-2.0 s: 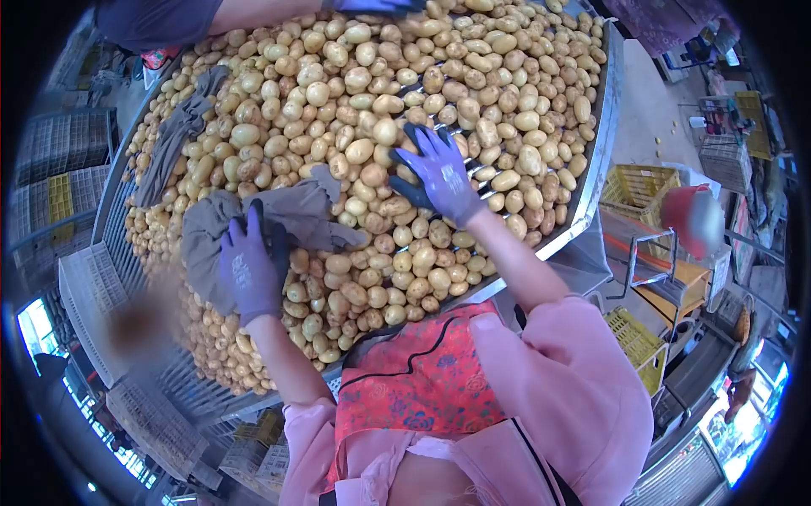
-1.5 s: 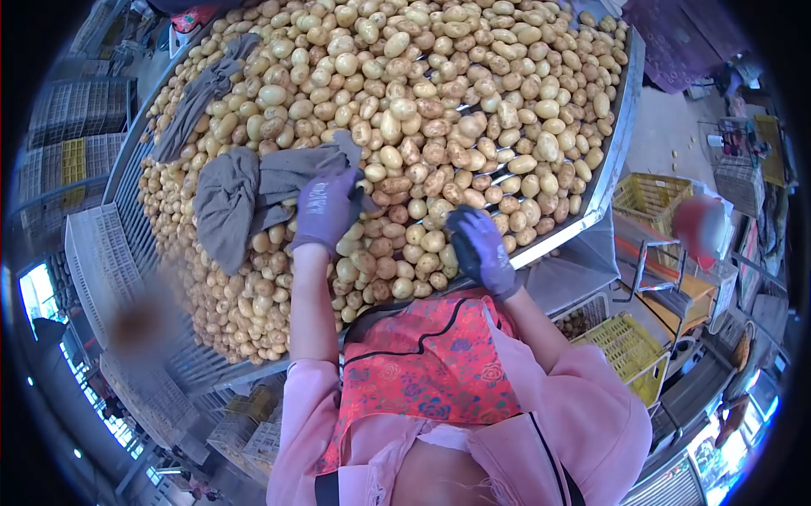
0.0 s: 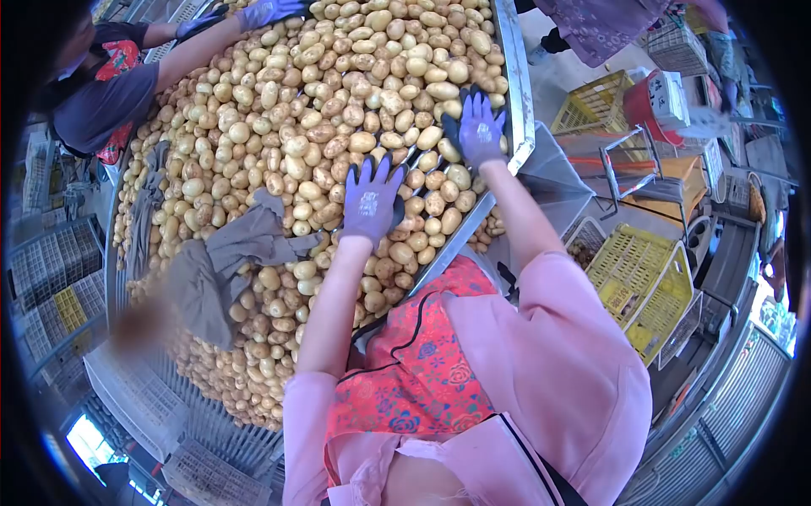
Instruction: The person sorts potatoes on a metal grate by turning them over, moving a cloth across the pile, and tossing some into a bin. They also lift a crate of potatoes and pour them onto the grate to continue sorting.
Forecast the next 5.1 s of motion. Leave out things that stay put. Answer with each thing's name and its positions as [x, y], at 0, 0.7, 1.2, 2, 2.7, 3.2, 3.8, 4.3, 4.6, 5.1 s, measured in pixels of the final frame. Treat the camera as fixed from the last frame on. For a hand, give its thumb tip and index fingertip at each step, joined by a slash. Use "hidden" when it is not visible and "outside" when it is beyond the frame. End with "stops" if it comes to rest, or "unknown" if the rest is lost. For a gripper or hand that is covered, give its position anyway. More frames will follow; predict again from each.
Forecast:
pale oval potato: hidden hidden [363, 241] [376, 256] [381, 249] [429, 236] [740, 230] hidden hidden hidden
left hand: [399, 197]/[397, 167] [365, 253]/[361, 230] [377, 253]/[364, 219] [388, 271]/[385, 239] [392, 263]/[388, 229] [446, 266]/[439, 207] [330, 293]/[309, 258] [328, 294]/[307, 266] [316, 235]/[296, 203] [295, 43]/[277, 35]
right hand: [450, 118]/[466, 92] [438, 153]/[438, 126] [408, 143]/[402, 133] [600, 142]/[608, 132] [607, 151]/[621, 140] [447, 223]/[422, 224] [723, 222]/[731, 228] [451, 144]/[475, 115] [405, 70]/[437, 36] [330, 13]/[326, 6]

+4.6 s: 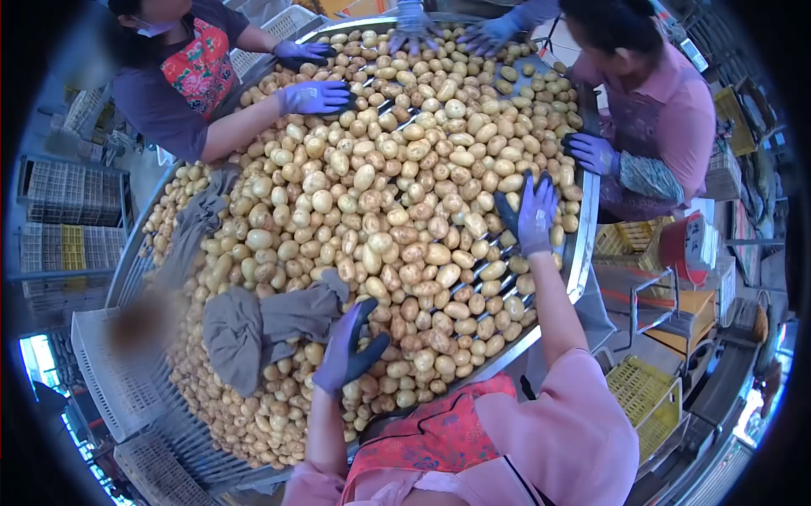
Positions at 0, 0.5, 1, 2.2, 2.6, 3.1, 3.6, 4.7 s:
left hand: [385, 341]/[372, 304] [406, 133]/[387, 112] [419, 257]/[411, 228] [417, 221]/[416, 203] [418, 306]/[413, 295] [410, 277]/[402, 264] [411, 281]/[415, 272] [496, 419]/[508, 394]
right hand: [497, 198]/[534, 172] [441, 108]/[438, 97] [424, 260]/[424, 224] [462, 211]/[457, 203] [383, 154]/[377, 151] [457, 230]/[458, 219] [434, 230]/[431, 217] [538, 363]/[516, 361]

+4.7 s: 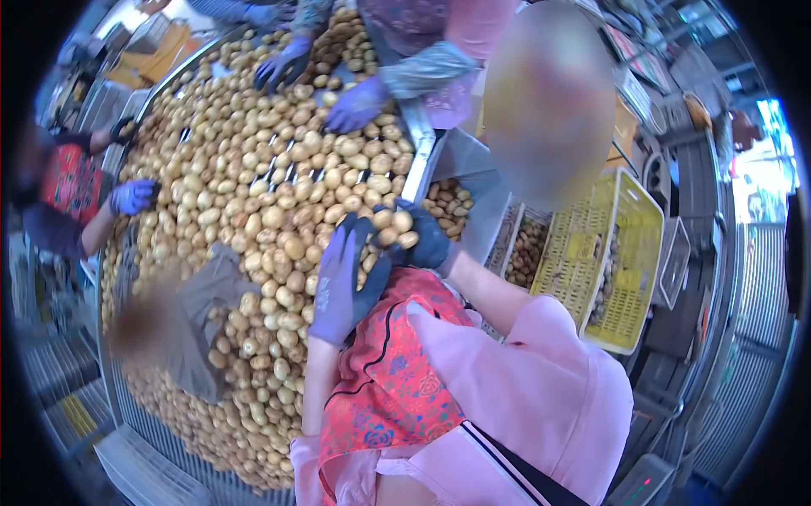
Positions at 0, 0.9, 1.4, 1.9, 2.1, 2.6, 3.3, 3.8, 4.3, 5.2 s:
grey cloth: [200, 316] [200, 316] [200, 316] [200, 316] [200, 316] [200, 316] [200, 316] [200, 316] [193, 330] [200, 343]
left hand: [379, 263]/[363, 226] [316, 279]/[295, 257] [266, 225]/[251, 209] [324, 319]/[308, 300] [331, 310]/[312, 293] [337, 266]/[323, 242] [317, 230]/[300, 213] [199, 237]/[193, 231] [189, 271]/[183, 256] [232, 318]/[220, 297]
right hand: [402, 199]/[378, 209] [303, 249]/[304, 208] [308, 148]/[307, 133] [338, 172]/[334, 162] [308, 272]/[287, 260] [294, 174]/[292, 153] [205, 199]/[195, 193] [266, 222]/[246, 216] [496, 205]/[503, 188] [182, 257]/[175, 250]

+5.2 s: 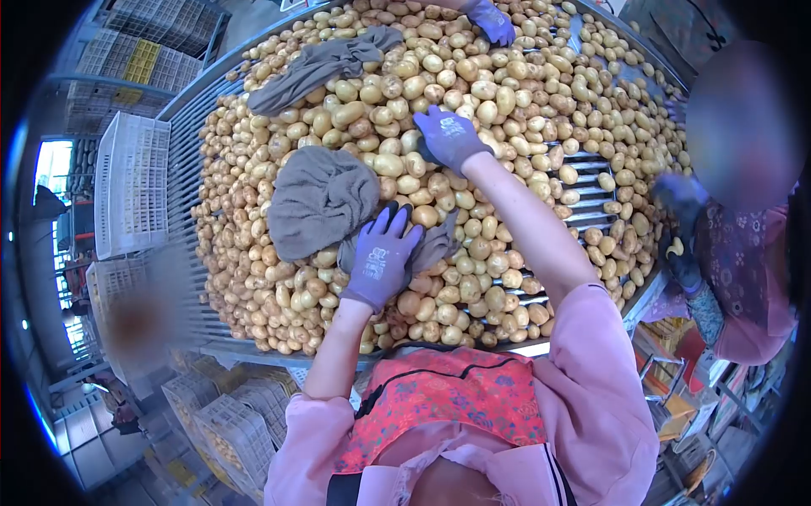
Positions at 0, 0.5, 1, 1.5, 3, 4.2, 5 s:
left hand: [403, 254]/[419, 228] [429, 227]/[448, 192] [469, 281]/[478, 253] [530, 236]/[534, 217] [459, 345]/[463, 319] [509, 286]/[531, 269] [432, 328]/[453, 310]
right hand: [422, 138]/[422, 122] [529, 267]/[533, 244] [591, 396]/[605, 397] [552, 225]/[590, 213] [503, 291]/[493, 287] [553, 354]/[575, 347] [483, 293]/[490, 265]

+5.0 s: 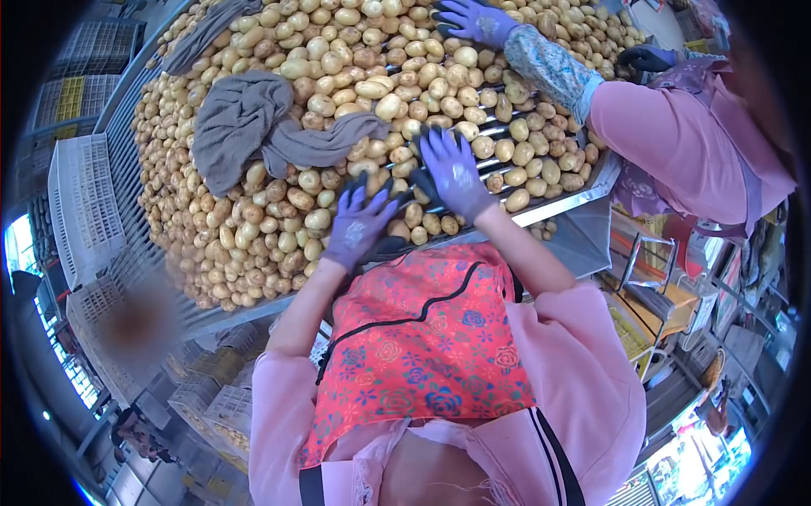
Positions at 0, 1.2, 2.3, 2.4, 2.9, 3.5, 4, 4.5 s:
small yellow potato: hidden [394, 158] [578, 271] [586, 303] hidden hidden hidden hidden
small tan potato: hidden hidden hidden hidden hidden hidden [503, 21] [562, 310]
left hand: [380, 224]/[398, 199] [397, 165]/[401, 145] [450, 204]/[442, 169] [435, 216]/[439, 178] [445, 175]/[463, 152] [472, 170]/[488, 139] [413, 210]/[427, 180] [450, 218]/[470, 201]
right hand: [424, 170]/[422, 138] [442, 95]/[442, 73] [576, 265]/[578, 253] [595, 304]/[584, 292] [471, 145]/[502, 121] [515, 48]/[550, 48] [497, 24]/[508, 13] [564, 306]/[570, 305]

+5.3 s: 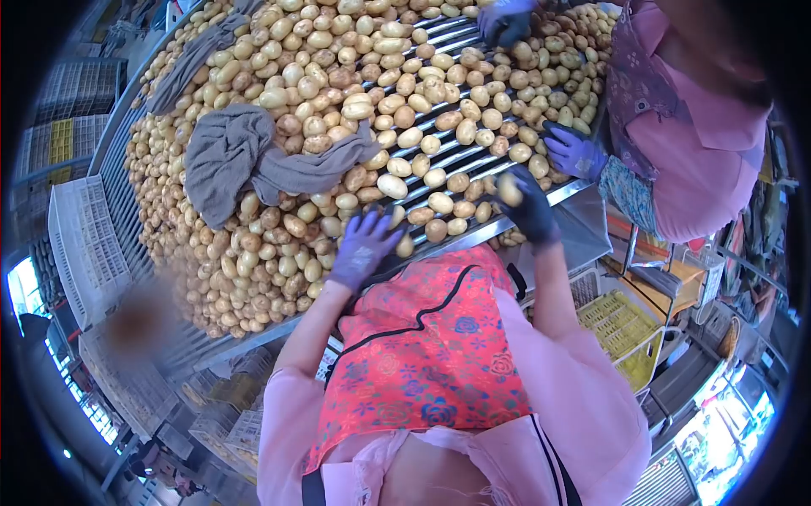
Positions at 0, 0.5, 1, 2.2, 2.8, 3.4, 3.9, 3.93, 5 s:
grey cloth: [251, 162] [251, 162] [251, 162] [251, 162] [236, 160] [183, 207] [189, 218] stops
left hand: [382, 247]/[398, 229] [403, 202]/[401, 182] [331, 292]/[323, 263] [341, 279]/[343, 253] [280, 195]/[271, 177] [230, 228]/[208, 204] [401, 149]/[384, 115] [401, 159]/[389, 125] [387, 138]/[375, 104]
right hand: [498, 202]/[510, 185] [552, 239]/[567, 228] [421, 169]/[412, 149] [426, 105]/[442, 76] [477, 162]/[478, 138] [252, 123]/[252, 104] [426, 92]/[427, 64] [433, 90]/[437, 62] [434, 48]/[441, 27]

